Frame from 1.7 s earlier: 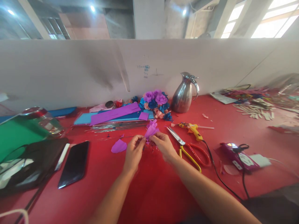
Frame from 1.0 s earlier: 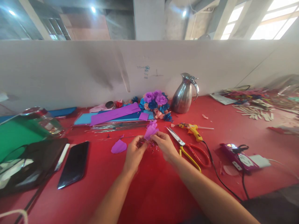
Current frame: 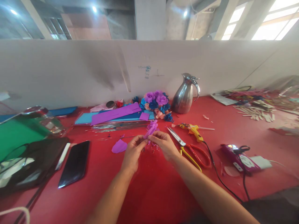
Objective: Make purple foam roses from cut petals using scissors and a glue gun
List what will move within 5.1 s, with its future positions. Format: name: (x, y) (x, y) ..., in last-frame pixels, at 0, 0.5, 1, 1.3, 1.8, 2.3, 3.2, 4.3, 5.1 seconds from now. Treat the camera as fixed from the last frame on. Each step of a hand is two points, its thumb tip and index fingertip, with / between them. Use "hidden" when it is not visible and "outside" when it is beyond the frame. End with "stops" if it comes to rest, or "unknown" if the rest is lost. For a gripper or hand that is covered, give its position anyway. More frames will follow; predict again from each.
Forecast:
purple foam petal rose bud: (150, 132) (151, 132) (151, 132) (151, 133) (152, 131) (148, 133) (146, 131) (143, 130) (142, 130)
yellow hot glue gun: (194, 129) (194, 129) (194, 129) (194, 129) (194, 129) (194, 129) (194, 129) (193, 116) (164, 131)
left hand: (149, 140)/(148, 140) (149, 139)/(148, 140) (149, 139)/(149, 139) (149, 139)/(149, 139) (149, 139)/(149, 140) (150, 140)/(149, 141) (149, 140)/(148, 140) (142, 140)/(140, 138) (142, 140)/(140, 138)
right hand: (149, 136)/(150, 139) (149, 136)/(151, 140) (149, 136)/(151, 139) (148, 137)/(151, 139) (148, 138)/(150, 139) (148, 140)/(148, 141) (149, 139)/(146, 137) (185, 125)/(188, 122) (163, 139)/(162, 137)

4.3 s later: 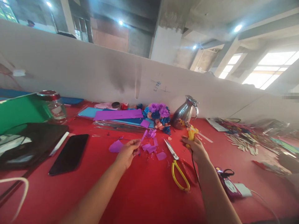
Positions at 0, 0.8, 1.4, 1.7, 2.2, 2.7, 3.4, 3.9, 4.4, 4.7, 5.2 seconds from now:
yellow hot glue gun: (191, 133) (166, 140) (161, 143) (161, 143) (161, 143) (184, 139) (190, 145) stops
left hand: (141, 145)/(140, 142) (141, 145)/(140, 143) (142, 145)/(141, 143) (143, 145)/(142, 143) (143, 145)/(142, 143) (141, 144)/(141, 141) (149, 145)/(147, 142) (146, 144)/(146, 141) stops
right hand: (182, 139)/(185, 138) (161, 147)/(160, 145) (158, 149)/(158, 149) (158, 150)/(158, 149) (158, 150)/(158, 150) (181, 141)/(181, 146) (146, 143)/(144, 148) (146, 145)/(143, 148) (145, 147)/(142, 149) (145, 147)/(141, 149) (146, 147)/(142, 152)

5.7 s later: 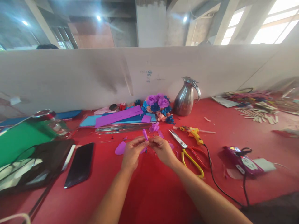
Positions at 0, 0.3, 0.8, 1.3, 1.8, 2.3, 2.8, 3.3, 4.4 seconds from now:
purple foam petal rose bud: (145, 135) (146, 139) (147, 139) (151, 131) (146, 135) (147, 137) (147, 141) (144, 141) (142, 138)
left hand: (149, 142)/(149, 138) (149, 143)/(149, 142) (151, 144)/(149, 139) (151, 144)/(151, 141) (148, 142)/(149, 142) (150, 142)/(150, 143) (150, 144)/(149, 144) (146, 141)/(146, 141) (148, 143)/(146, 145)
right hand: (149, 144)/(146, 146) (149, 145)/(148, 149) (149, 145)/(146, 147) (149, 141)/(149, 144) (146, 146)/(146, 149) (146, 146)/(146, 149) (147, 146)/(147, 148) (149, 143)/(148, 139) (147, 144)/(146, 139)

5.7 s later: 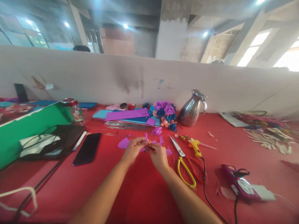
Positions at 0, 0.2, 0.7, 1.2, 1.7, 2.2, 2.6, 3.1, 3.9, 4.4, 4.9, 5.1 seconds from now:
purple foam petal rose bud: (146, 138) (146, 141) (149, 143) (144, 141) (146, 143) (142, 139) (140, 138) (143, 139) (145, 145) (126, 130) (128, 129) (127, 133)
left hand: (148, 142)/(149, 144) (148, 144)/(150, 145) (149, 146)/(150, 148) (144, 143)/(146, 144) (146, 145)/(148, 146) (144, 143)/(146, 144) (143, 143)/(144, 144) (144, 145)/(145, 146) (145, 147)/(144, 149) (130, 135)/(131, 135) (130, 135)/(130, 135) (135, 138)/(134, 137)
right hand: (147, 147)/(143, 149) (148, 148)/(145, 152) (147, 149)/(144, 153) (148, 145)/(145, 142) (146, 147)/(144, 144) (145, 149)/(144, 143) (145, 149)/(141, 149) (145, 151)/(140, 150) (145, 151)/(143, 155) (151, 149)/(146, 143) (148, 152)/(145, 151) (149, 148)/(146, 148)

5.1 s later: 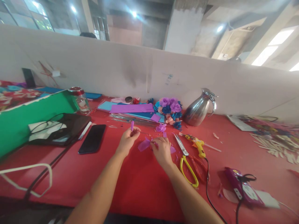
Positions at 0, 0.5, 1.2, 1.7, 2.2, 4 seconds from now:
purple foam petal rose bud: (132, 126) (138, 130) (137, 131) (136, 131) hidden (143, 136)
purple foam cut petals: (144, 145) (146, 140) (146, 140) (144, 140) hidden (150, 154)
left hand: (140, 132)/(139, 131) (149, 138)/(149, 139) (147, 139)/(146, 134) (144, 139)/(143, 135) unknown
right hand: (152, 143)/(150, 143) (150, 141)/(149, 139) (153, 140)/(152, 140) (168, 133)/(168, 133) (172, 131)/(171, 131) unknown

